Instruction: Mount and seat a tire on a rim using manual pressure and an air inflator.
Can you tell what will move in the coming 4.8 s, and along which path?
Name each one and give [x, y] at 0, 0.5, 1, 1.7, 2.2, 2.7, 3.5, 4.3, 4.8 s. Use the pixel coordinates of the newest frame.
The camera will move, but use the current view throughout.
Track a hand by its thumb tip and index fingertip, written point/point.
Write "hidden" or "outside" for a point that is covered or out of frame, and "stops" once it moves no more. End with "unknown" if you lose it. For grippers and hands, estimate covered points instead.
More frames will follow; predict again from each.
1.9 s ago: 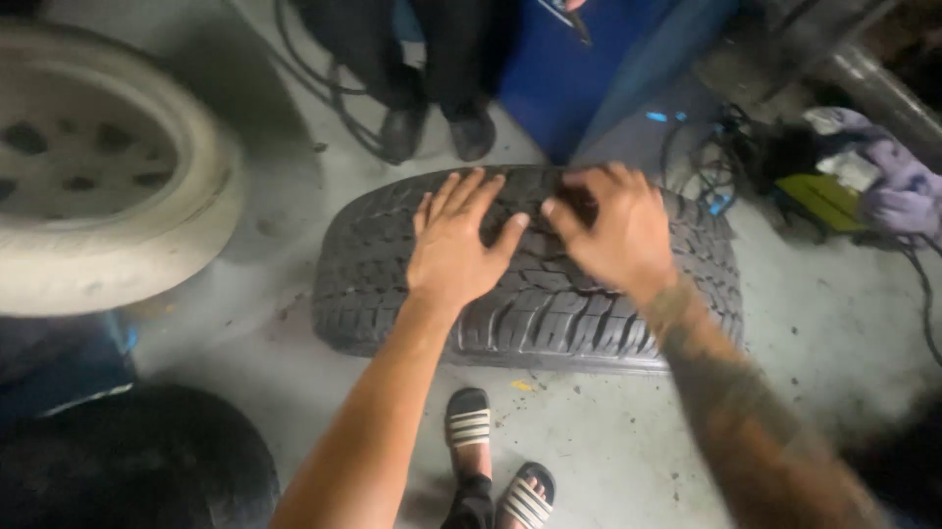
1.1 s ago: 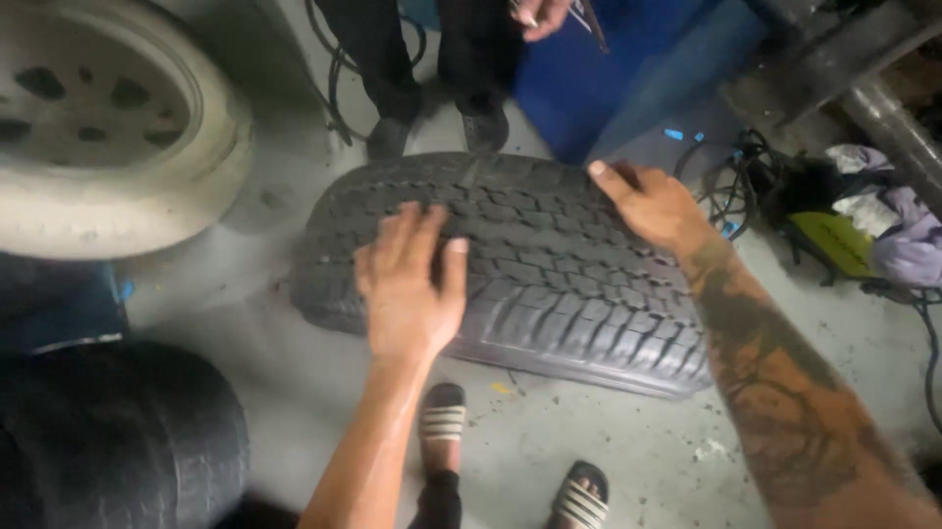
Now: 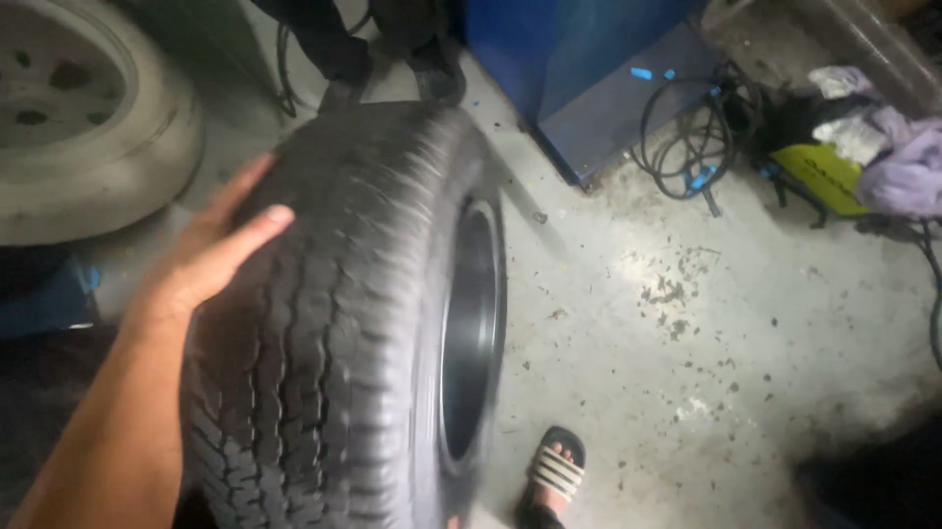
black tire on a dark rim: [346, 326] [396, 336] [336, 295] [335, 270] [329, 265] [348, 266] [337, 278] [311, 252] [302, 252]
left hand: [286, 214]/[258, 157] [349, 240]/[322, 197] [237, 192]/[250, 214] [206, 134]/[214, 174] [190, 136]/[209, 181] [203, 129]/[217, 169] [191, 143]/[196, 154] unknown

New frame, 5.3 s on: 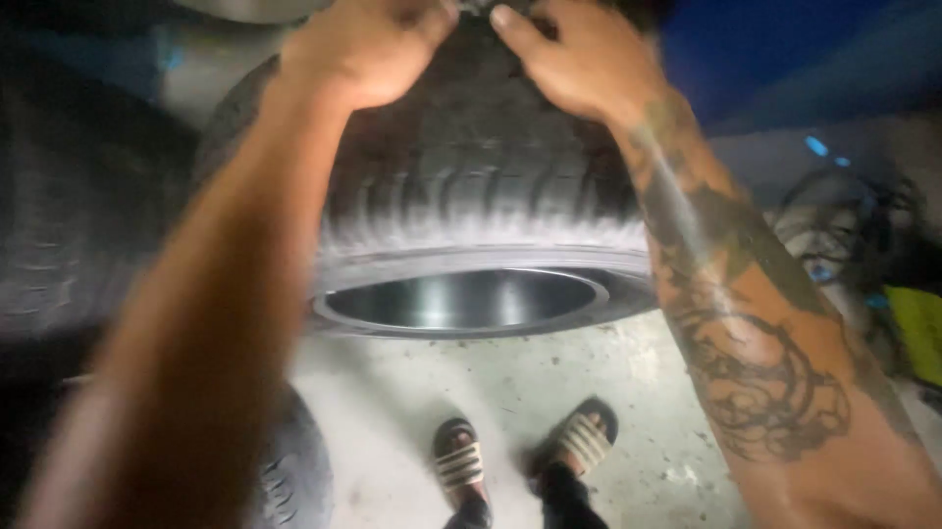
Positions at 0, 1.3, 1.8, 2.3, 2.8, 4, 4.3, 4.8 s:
black tire on a dark rim: [464, 173] [486, 261] [484, 283] [490, 296] [457, 247] [475, 214] [464, 188] [468, 244]
left hand: outside [410, 88]/[398, 76] [445, 75]/[416, 87] [467, 87]/[454, 111] [457, 17]/[433, 41] [491, 12]/[466, 78] outside/[459, 68] [461, 64]/[465, 83]
right hand: [500, 14]/outside [449, 62]/[466, 60] [473, 75]/[473, 93] [488, 130]/[490, 144] [484, 86]/[499, 91] [503, 80]/[507, 94] [494, 71]/[507, 95] [503, 91]/[513, 109]

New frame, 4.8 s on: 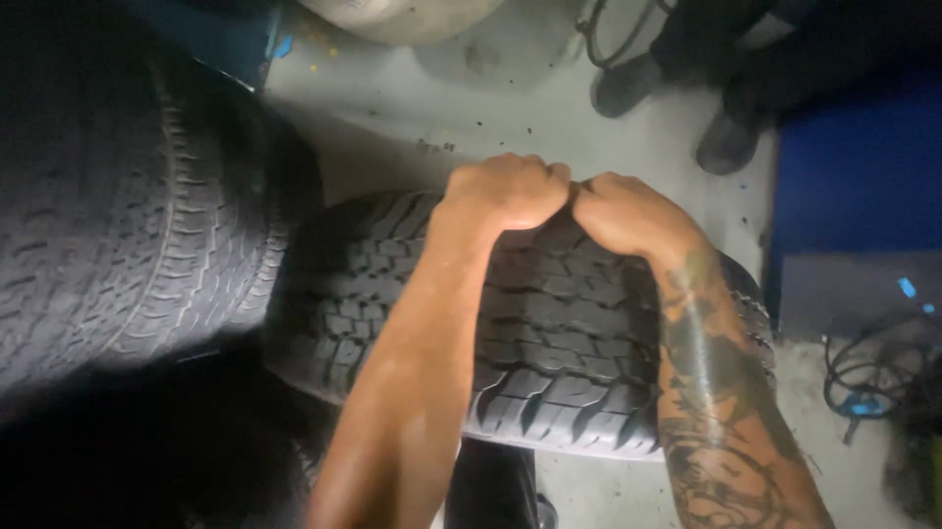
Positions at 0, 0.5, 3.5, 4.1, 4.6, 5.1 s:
black tire on a dark rim: [518, 320] [519, 329] [675, 365] [662, 361] [669, 359] [674, 356]
left hand: [553, 176]/[547, 183] [582, 151]/[567, 147] [768, 260]/[737, 239] [782, 252]/[742, 240] [786, 252]/[749, 233] [778, 251]/[742, 239]
right hand: [581, 201]/[583, 211] [604, 178]/[606, 186] [894, 402]/[886, 375] [804, 267]/[813, 292] [785, 271]/[797, 285] [784, 273]/[789, 307]

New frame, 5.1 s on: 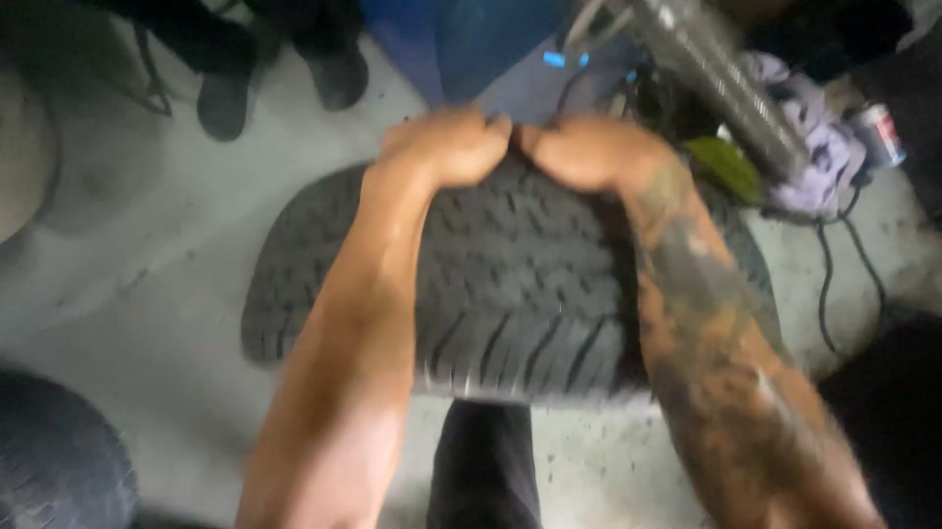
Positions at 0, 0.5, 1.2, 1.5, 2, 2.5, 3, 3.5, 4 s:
black tire on a dark rim: [508, 272] [520, 266] [534, 260] [558, 262] [604, 297] [493, 318] [384, 344] [355, 332] [331, 322]
left hand: [501, 117]/[473, 123] [497, 126]/[473, 118] [485, 118]/[455, 148] [508, 109]/[478, 113] [431, 133]/[424, 155] [461, 156]/[433, 159] [177, 240]/[178, 232] unknown
right hand: [523, 132]/[554, 151] [526, 130]/[568, 141] [530, 162]/[585, 187] [619, 128]/[628, 118] [797, 271]/[801, 234] [488, 227]/[510, 171] [275, 262]/[333, 210] unknown

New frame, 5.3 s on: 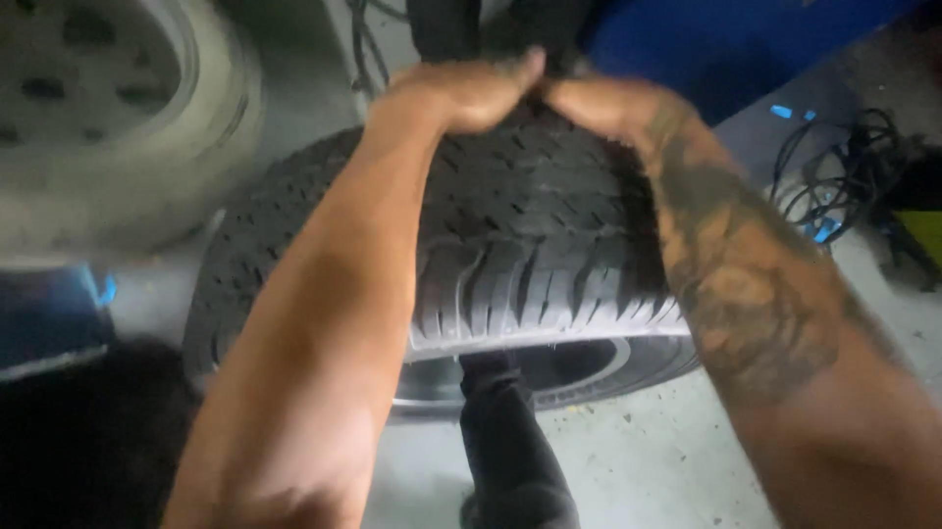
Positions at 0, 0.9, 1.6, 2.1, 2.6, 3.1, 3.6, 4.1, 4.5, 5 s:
black tire on a dark rim: [471, 264] [469, 236] [454, 261] [480, 265] [484, 239] [448, 279] [454, 252] [442, 246] [443, 264] [427, 287]
left hand: [533, 50]/[494, 64] [451, 72]/[418, 65] [517, 86]/[500, 107] [468, 93]/[435, 103] [454, 88]/[418, 97] [454, 92]/[423, 100] [457, 83]/[429, 93] [472, 100]/[450, 106] [456, 84]/[441, 89] [466, 138]/[442, 154]
right hand: [515, 100]/[535, 108] [538, 89]/[589, 91] [532, 105]/[529, 117] [503, 104]/[533, 124] [489, 78]/[531, 108] [491, 61]/[521, 100] [479, 91]/[516, 116] [492, 143]/[505, 133] [492, 98]/[504, 109] [499, 145]/[514, 150]

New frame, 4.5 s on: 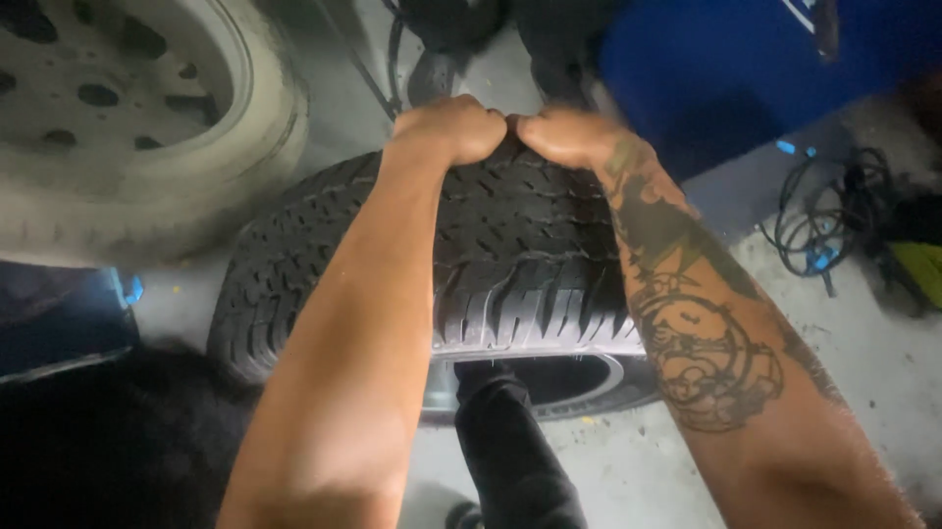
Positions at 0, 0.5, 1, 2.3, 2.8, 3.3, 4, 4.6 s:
black tire on a dark rim: [464, 282] [450, 307] [420, 354] [648, 279] [603, 219] [594, 130] [637, 74] [667, 49]
left hand: [490, 115]/[473, 116] [498, 169]/[472, 179] [264, 227]/[250, 236] unknown
right hand: [521, 125]/[530, 135] [529, 178]/[542, 181] [527, 388]/[566, 312] [794, 226]/[807, 186] [773, 168]/[805, 161] [764, 146]/[826, 129] [806, 112]/[836, 117] [741, 76]/[839, 56]

